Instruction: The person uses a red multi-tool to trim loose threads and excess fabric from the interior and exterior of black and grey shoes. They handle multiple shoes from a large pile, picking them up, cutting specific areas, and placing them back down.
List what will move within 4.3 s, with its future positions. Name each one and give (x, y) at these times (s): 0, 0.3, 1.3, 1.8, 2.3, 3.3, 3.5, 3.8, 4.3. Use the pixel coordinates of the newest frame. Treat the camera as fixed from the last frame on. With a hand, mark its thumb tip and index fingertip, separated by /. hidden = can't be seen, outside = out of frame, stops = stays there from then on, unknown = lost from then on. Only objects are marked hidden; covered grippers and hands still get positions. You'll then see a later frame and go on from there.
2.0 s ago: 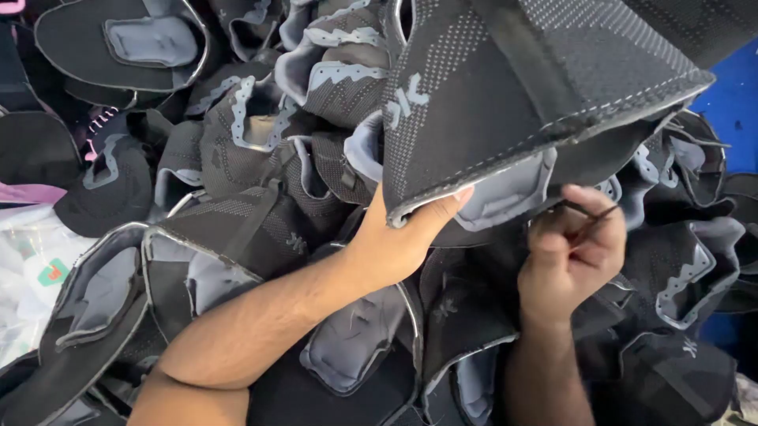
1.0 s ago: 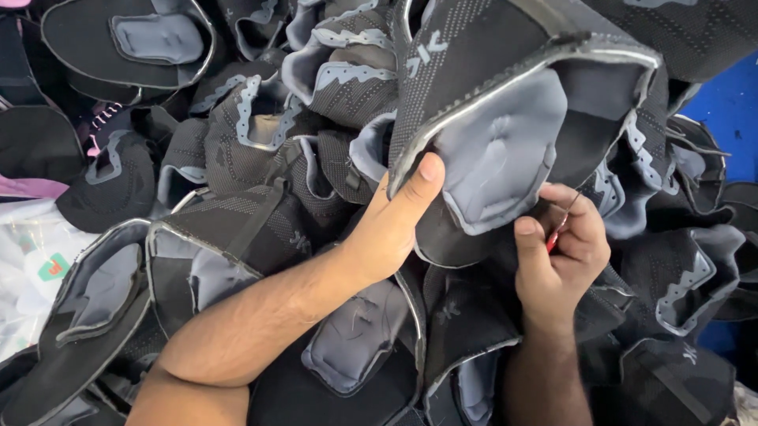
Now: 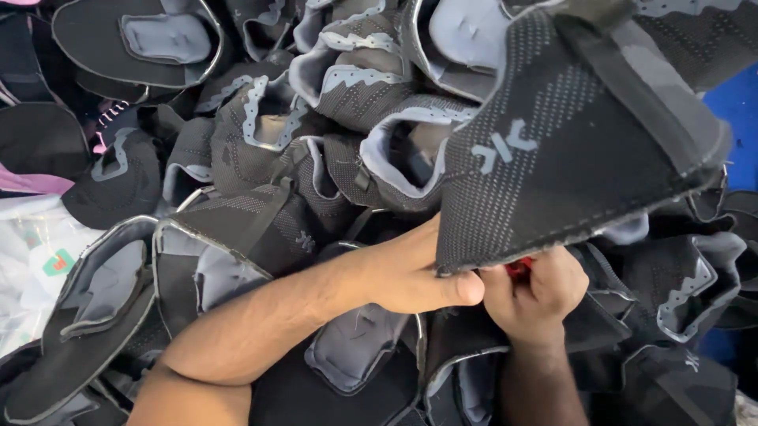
red-handled thread snips: (519, 267) (519, 256) (587, 251) (595, 290) (523, 241) (551, 247) (551, 245) (543, 244) (531, 242)
black and grey shoe upper: (574, 142) (537, 118) (541, 129) (531, 136) (519, 129) (529, 142) (518, 137) (545, 168) (519, 133)
left hand: (474, 293)/(495, 254) (450, 248)/(505, 206) (457, 207)/(474, 178) (459, 207)/(463, 183) (451, 203)/(444, 170) (465, 211)/(473, 192) (459, 209)/(464, 185) (488, 242)/(494, 208) (458, 204)/(463, 192)
right hand: (485, 249)/(507, 244) (495, 258)/(513, 250) (562, 223)/(601, 216) (625, 301)/(621, 264) (494, 238)/(523, 249) (518, 228)/(540, 232) (519, 228)/(545, 240) (527, 241)/(535, 249) (504, 243)/(527, 254)

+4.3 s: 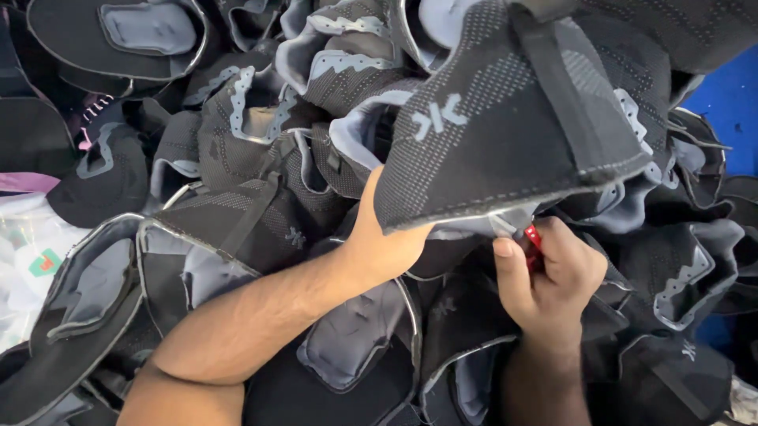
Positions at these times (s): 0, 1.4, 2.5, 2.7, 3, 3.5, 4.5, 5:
red-handled thread snips: (527, 235) hidden hidden (560, 274) (582, 266) (570, 231) (508, 221) (523, 225)
black and grey shoe upper: (515, 124) (535, 187) (514, 151) (483, 132) (468, 115) (439, 110) (370, 100) (374, 96)
left hand: (454, 198)/(459, 185) (481, 250)/(498, 209) (463, 214)/(482, 130) (434, 193)/(438, 94) (433, 204)/(441, 177) (474, 214)/(462, 109) (434, 181)/(406, 135) (432, 179)/(405, 131)
right hand: (500, 236)/(523, 248) (566, 250)/(562, 213) (514, 253)/(526, 235) (541, 225)/(567, 205) (584, 246)/(539, 228) (531, 219)/(528, 213) (490, 223)/(506, 229) (503, 232)/(517, 245)

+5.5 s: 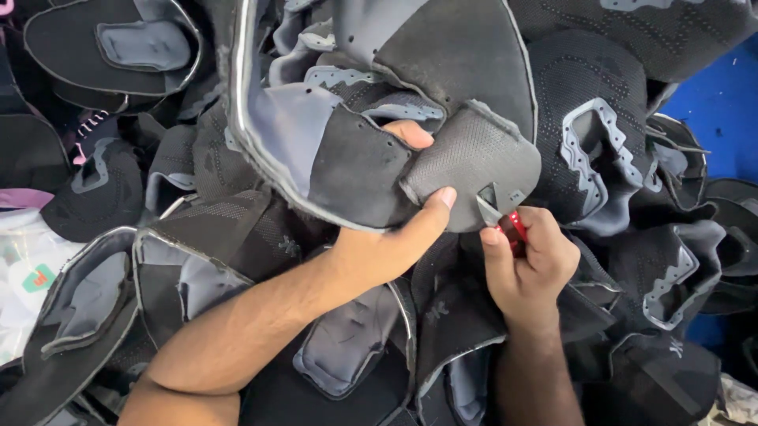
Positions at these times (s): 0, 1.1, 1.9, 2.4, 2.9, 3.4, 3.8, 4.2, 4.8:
red-handled thread snips: (507, 222) (521, 225) (512, 223) (525, 222) (509, 224) (513, 225) (508, 223) (556, 221) (584, 231)
black and grey shoe upper: (385, 106) (378, 108) (441, 113) (463, 113) (493, 120) (464, 107) (484, 107) (480, 106) (498, 110)
left hand: (441, 192)/(418, 149) (441, 186)/(413, 144) (467, 233)/(446, 115) (463, 213)/(456, 157) (459, 206)/(464, 167) (443, 178)/(451, 151) (465, 203)/(471, 164) (461, 200)/(463, 160) (464, 201)/(474, 164)
right hand: (489, 225)/(506, 228) (497, 223)/(520, 228) (489, 235)/(514, 247) (501, 233)/(519, 240) (485, 225)/(515, 241) (488, 225)/(515, 244) (481, 222)/(507, 237) (542, 227)/(535, 237) (580, 248)/(554, 244)

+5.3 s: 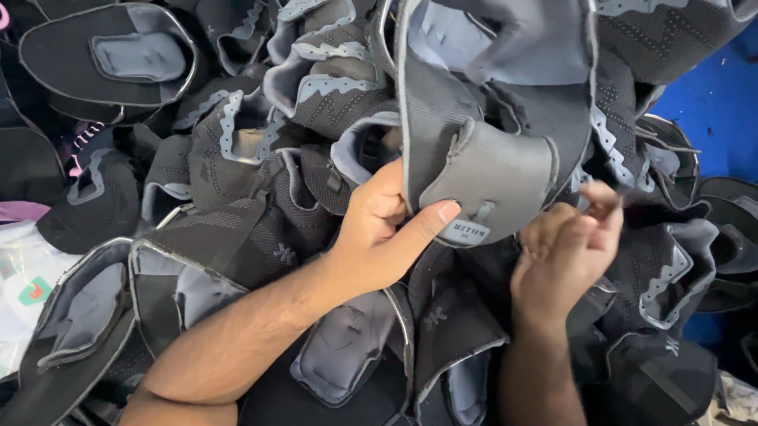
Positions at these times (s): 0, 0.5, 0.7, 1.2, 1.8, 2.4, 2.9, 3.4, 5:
red-handled thread snips: (606, 208) (609, 234) (619, 250) (621, 237) (624, 222) (624, 218) (629, 223) hidden hidden
black and grey shoe upper: (497, 118) (600, 112) (624, 131) (521, 235) (508, 118) (523, 127) (521, 128) (512, 229) hidden
left hand: (449, 209)/(460, 164) (447, 217)/(463, 151) (456, 226)/(438, 119) (376, 185)/(469, 146) (420, 180)/(422, 130) (440, 199)/(449, 147) (439, 203)/(449, 142) (424, 214)/(449, 196) (420, 163)/(420, 152)
right hand: (593, 219)/(583, 193) (577, 217)/(563, 226) (599, 227)/(578, 236) (564, 222)/(571, 205) (609, 220)/(565, 175) (610, 207)/(569, 160) (615, 215)/(583, 167) (609, 260)/(566, 213) outside

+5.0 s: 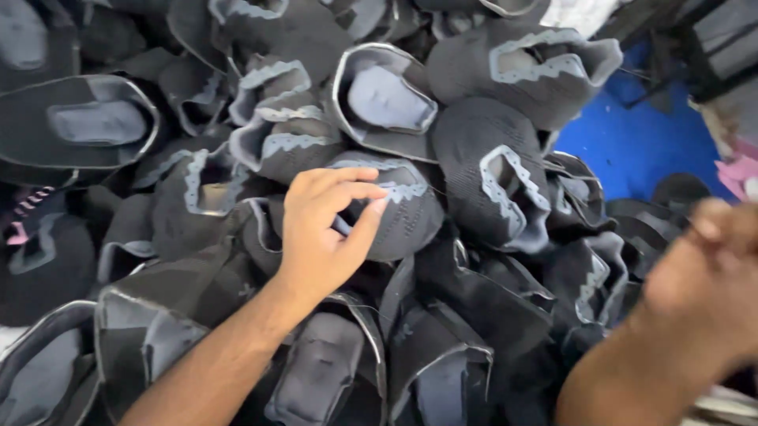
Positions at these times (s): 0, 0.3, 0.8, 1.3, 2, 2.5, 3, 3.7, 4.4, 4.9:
red-handled thread snips: hidden (520, 233) (559, 283) (487, 289) (533, 282) (496, 281) (464, 288) (481, 325) (486, 186) (458, 199)
black and grey shoe upper: (491, 172) (491, 172) (460, 193) (411, 249) (449, 245) (418, 273) (401, 291) (396, 305) stops
black and grey shoe upper: (521, 71) (521, 71) (510, 110) (464, 153) stops
black and grey shoe upper: (385, 204) (385, 204) (385, 204) (303, 220) (337, 233) (332, 307) (255, 354) stops
left hand: (379, 205)/(377, 196) (386, 211)/(387, 200) (375, 201)/(364, 182) (362, 205)/(379, 187) (382, 248)/(379, 224) (418, 392)/(395, 373) (520, 157)/(479, 154) (431, 206)/(414, 198) (422, 190)/(422, 197) (431, 215)/(424, 220)
right hand: (679, 154)/(650, 172) (498, 231)/(517, 224) (503, 284)/(492, 272) (452, 297)/(430, 278) (505, 282)/(472, 252) (475, 288)/(461, 282) (449, 284)/(414, 283) (488, 339)/(457, 318) (469, 184)/(482, 190) (440, 195)/(464, 209)

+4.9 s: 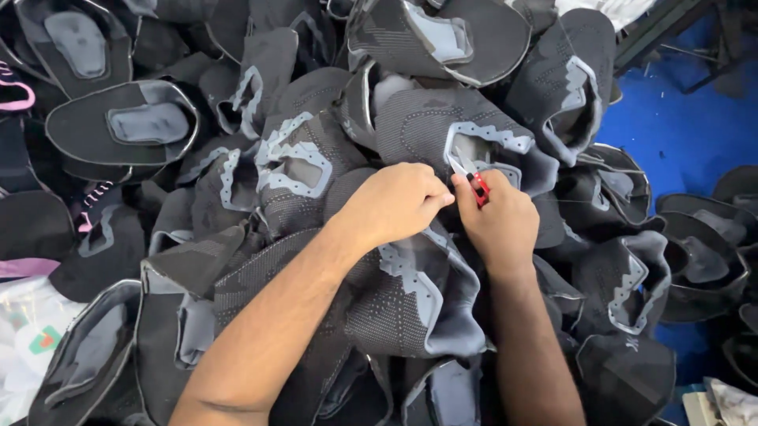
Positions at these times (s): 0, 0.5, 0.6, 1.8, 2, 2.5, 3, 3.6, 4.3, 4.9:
red-handled thread snips: (474, 183) (470, 179) (457, 166) (494, 262) (491, 257) (592, 242) (532, 250) (410, 265) (621, 276) hidden
black and grey shoe upper: (409, 282) (409, 282) (409, 282) (422, 280) (423, 278) (455, 260) (406, 117) (429, 150) (495, 160) (522, 198)
left hand: (445, 198)/(439, 203) (433, 208)/(430, 208) (427, 201)/(426, 203) (405, 121)/(409, 119) (417, 142)/(417, 136) (420, 265)/(419, 225) (385, 100)/(384, 94) (424, 140)/(422, 131) (452, 211)/(465, 181) (442, 203)/(472, 191)
right hand: (455, 179)/(480, 192) (456, 172)/(472, 190) (459, 176)/(466, 195) (467, 295)/(501, 275) (464, 285)/(488, 275) (578, 247)/(584, 246) unknown

